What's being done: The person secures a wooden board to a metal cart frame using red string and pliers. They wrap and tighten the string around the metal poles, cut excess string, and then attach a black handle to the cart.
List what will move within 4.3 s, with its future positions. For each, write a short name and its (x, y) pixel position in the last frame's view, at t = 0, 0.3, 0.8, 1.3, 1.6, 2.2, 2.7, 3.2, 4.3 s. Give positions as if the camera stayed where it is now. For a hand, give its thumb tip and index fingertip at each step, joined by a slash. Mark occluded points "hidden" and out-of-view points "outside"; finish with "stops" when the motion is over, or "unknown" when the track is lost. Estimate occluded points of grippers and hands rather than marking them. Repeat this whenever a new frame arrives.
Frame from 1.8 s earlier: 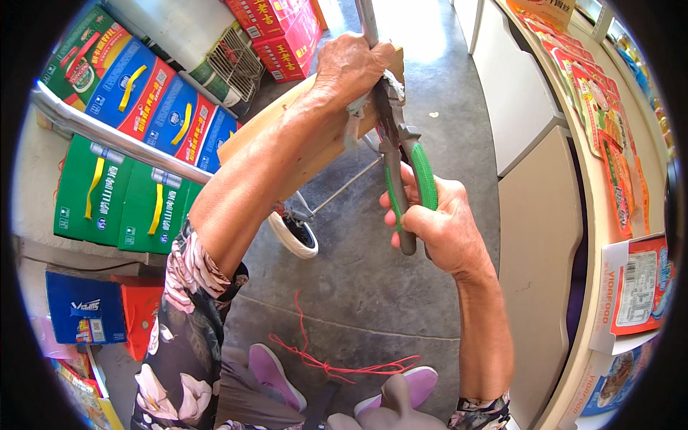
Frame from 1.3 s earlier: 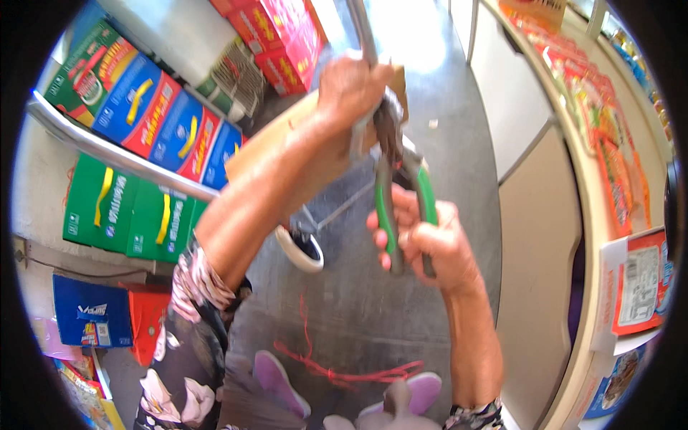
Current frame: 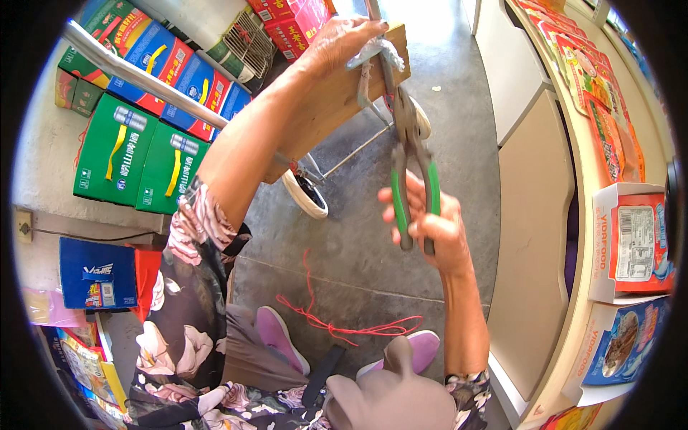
green-handled pliers: (410, 148) (402, 227) (408, 228) (429, 251) stops
metal hand cart with wooden boards: (328, 107) (325, 120) (327, 116) (324, 107) (312, 106) (333, 112) stops
white cloth strip: (373, 54) (380, 53) (378, 72) (387, 77) (391, 81) (396, 88) (406, 84) (404, 99) (361, 255)
left hand: (383, 31)/(372, 29) (385, 69)/(386, 42) (377, 80)/(379, 75) (377, 90)/(374, 77) (370, 73)/(375, 46) (370, 69)/(386, 44) (383, 68)/(393, 43) (400, 58)/(395, 44) (390, 65)/(402, 50)
right hand: (424, 232)/(397, 178) (411, 278)/(394, 244) (413, 280)/(401, 242) (431, 285)/(446, 255) (427, 280)/(448, 251) (423, 134)/(427, 126) (417, 64)/(421, 58) (411, 73)/(420, 78) (396, 59)/(403, 32)

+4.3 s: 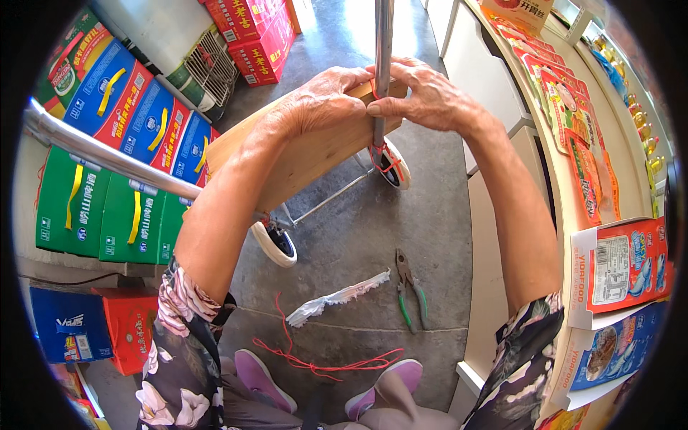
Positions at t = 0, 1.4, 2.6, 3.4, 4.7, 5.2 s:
metal hand cart with wooden boards: (306, 153) (288, 158) (287, 148) (300, 153) (310, 153) (308, 151)
red string tie with long ends: (385, 159) (385, 159) (385, 159) (385, 159) (380, 202) (374, 204)
left hand: (370, 107)/(381, 87) (354, 124)/(343, 116) (353, 115)/(350, 103) (353, 114)/(350, 88) (423, 137)/(389, 112) (427, 125)/(389, 116)
right hand: (376, 99)/(382, 66) (385, 115)/(390, 90) (384, 118)/(387, 81) (396, 114)/(408, 68) (429, 187)/(415, 191) (419, 191)/(407, 195)

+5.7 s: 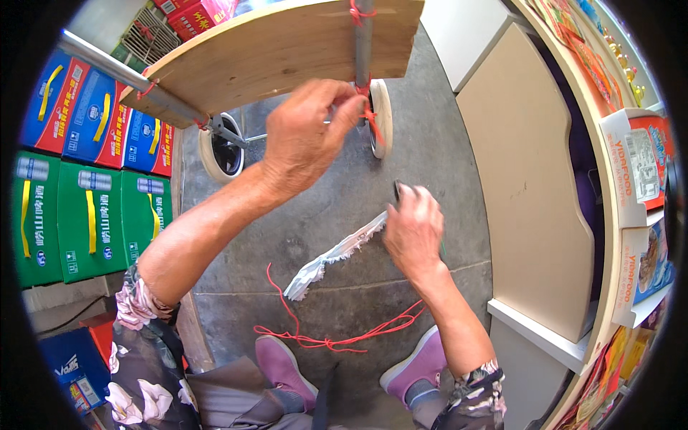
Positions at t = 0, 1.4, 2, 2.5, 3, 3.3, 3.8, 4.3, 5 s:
green-handled pliers: (400, 196) (400, 235) (322, 268) (301, 264) (314, 247) (303, 235) (292, 219) (333, 246) (287, 241)
metal hand cart with wooden boards: (279, 59) (274, 87) (275, 89) (268, 89) (274, 91) (278, 87) stops
red string tie with long ends: (367, 107) (348, 144) (338, 170) stops
short red string tie: (202, 124) (202, 124) (202, 124) (208, 129) (211, 130) (214, 126) (214, 131) (202, 133) (188, 150)
left hand: (370, 105)/(353, 90) (351, 147)/(350, 155) (208, 139)/(202, 135) (217, 131)/(207, 128) (218, 139)/(215, 129) (217, 137)/(214, 124) (194, 137)/(205, 134) (213, 141)/(212, 134) (184, 135)/(177, 127)
right hand: (392, 209)/(406, 187) (413, 298)/(375, 271) (365, 317)/(324, 299) (332, 312)/(303, 293) (331, 304)/(309, 276) (325, 293)/(304, 261) (314, 277)/(293, 241) (355, 276)/(338, 250) (308, 295)/(286, 258)

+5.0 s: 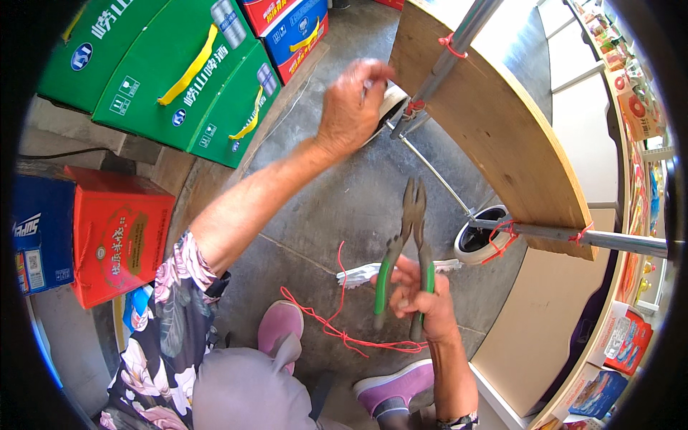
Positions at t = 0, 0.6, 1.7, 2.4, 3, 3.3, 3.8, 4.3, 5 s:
green-handled pliers: (411, 247) (430, 230) (407, 239) (404, 232) (405, 233) (397, 225) (414, 234) (412, 223) (403, 227)
metal hand cart with wooden boards: (500, 131) (503, 142) (459, 112) (453, 109) (452, 110) (449, 108) (459, 110) (455, 104) (455, 103)
short red string tie: (414, 107) (414, 107) (414, 107) (419, 154) (422, 157) (404, 150) (430, 164) (401, 150) (404, 153)
left hand: (390, 81)/(388, 67) (456, 82)/(432, 47) (465, 114)/(468, 53) (460, 116)/(451, 59) (460, 113)/(449, 57) (454, 108)/(442, 59) (511, 153)/(513, 84) (492, 140)/(504, 81) (520, 165)/(501, 89)
right hand: (409, 304)/(391, 256) (406, 280)/(403, 232) (417, 314)/(371, 263) (416, 301)/(371, 254) (407, 295)/(370, 251) (391, 284)/(385, 249) (423, 286)/(397, 249) (415, 265)/(436, 233) (396, 260)/(422, 234)

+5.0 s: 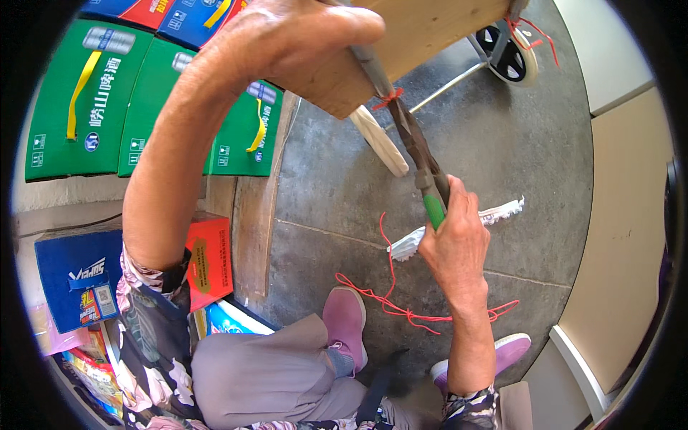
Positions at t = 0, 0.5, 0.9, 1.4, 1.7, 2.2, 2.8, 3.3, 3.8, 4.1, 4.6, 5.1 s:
green-handled pliers: (427, 177) (370, 176) (387, 167) (386, 214) (474, 188) (520, 176) (573, 156) (546, 166) (541, 179) (551, 189) stops
metal hand cart with wooden boards: (414, 27) (412, 25) (421, 11) (430, 8) (420, 5) (405, 13) (405, 13) (405, 13) (405, 13) (405, 13) (405, 13) (443, 39)
red string tie with long ends: (527, 32) (527, 32) (527, 32) (527, 32) (527, 32) (527, 32) (527, 32) (513, 26) (510, 23) (519, 39) (586, 104) (574, 99)
short red string tie: (389, 99) (387, 93) (369, 86) (365, 80) stops
left hand: (434, 23)/outside (386, 22)/outside (346, 22)/outside (335, 14)/outside outside (363, 123)/(366, 117) (506, 31)/(498, 48) (491, 28)/(497, 41) (491, 41)/(498, 49) (495, 57)/(502, 61) unknown
right hand: (433, 217)/(449, 179) (365, 240)/(329, 207) (397, 214)/(403, 192) (369, 273)/(358, 237) (461, 228)/(455, 223) (495, 209)/(507, 190) (548, 200)/(542, 160) (530, 193)/(557, 177) (529, 206)/(558, 187) (553, 173)/(564, 153) (556, 98)/(555, 84) (589, 87)/(585, 105)

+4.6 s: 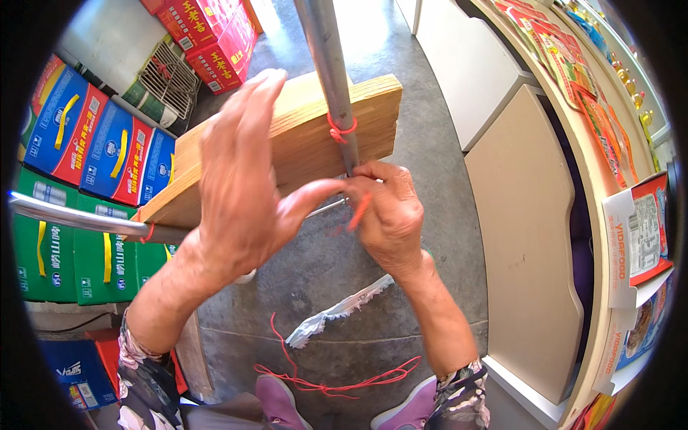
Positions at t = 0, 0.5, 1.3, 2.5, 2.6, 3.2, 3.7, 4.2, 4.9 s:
metal hand cart with wooden boards: (285, 156) (277, 162) (248, 175) (260, 175) (260, 175) (274, 157) (265, 161) (233, 205) (213, 222)
red string tie with long ends: (360, 204) (364, 194) (349, 200) (361, 195) (361, 197) (354, 224) (276, 253) hidden hidden
left hand: (329, 177)/(276, 77) (363, 134)/(330, 122) (359, 132)/(333, 132) (360, 200)/(356, 199) (359, 217)/(352, 216) (240, 197)/(238, 174) (260, 234)/(271, 225) (250, 273)/(257, 247) (237, 274)/(246, 250)
right hand: (359, 192)/(354, 181) (413, 151)/(405, 176) (409, 196)/(397, 211) (422, 200)/(451, 155) (417, 149)/(429, 95) (403, 172)/(387, 141) (338, 245)/(337, 218) (299, 317)/(313, 296) (283, 333)/(298, 317)

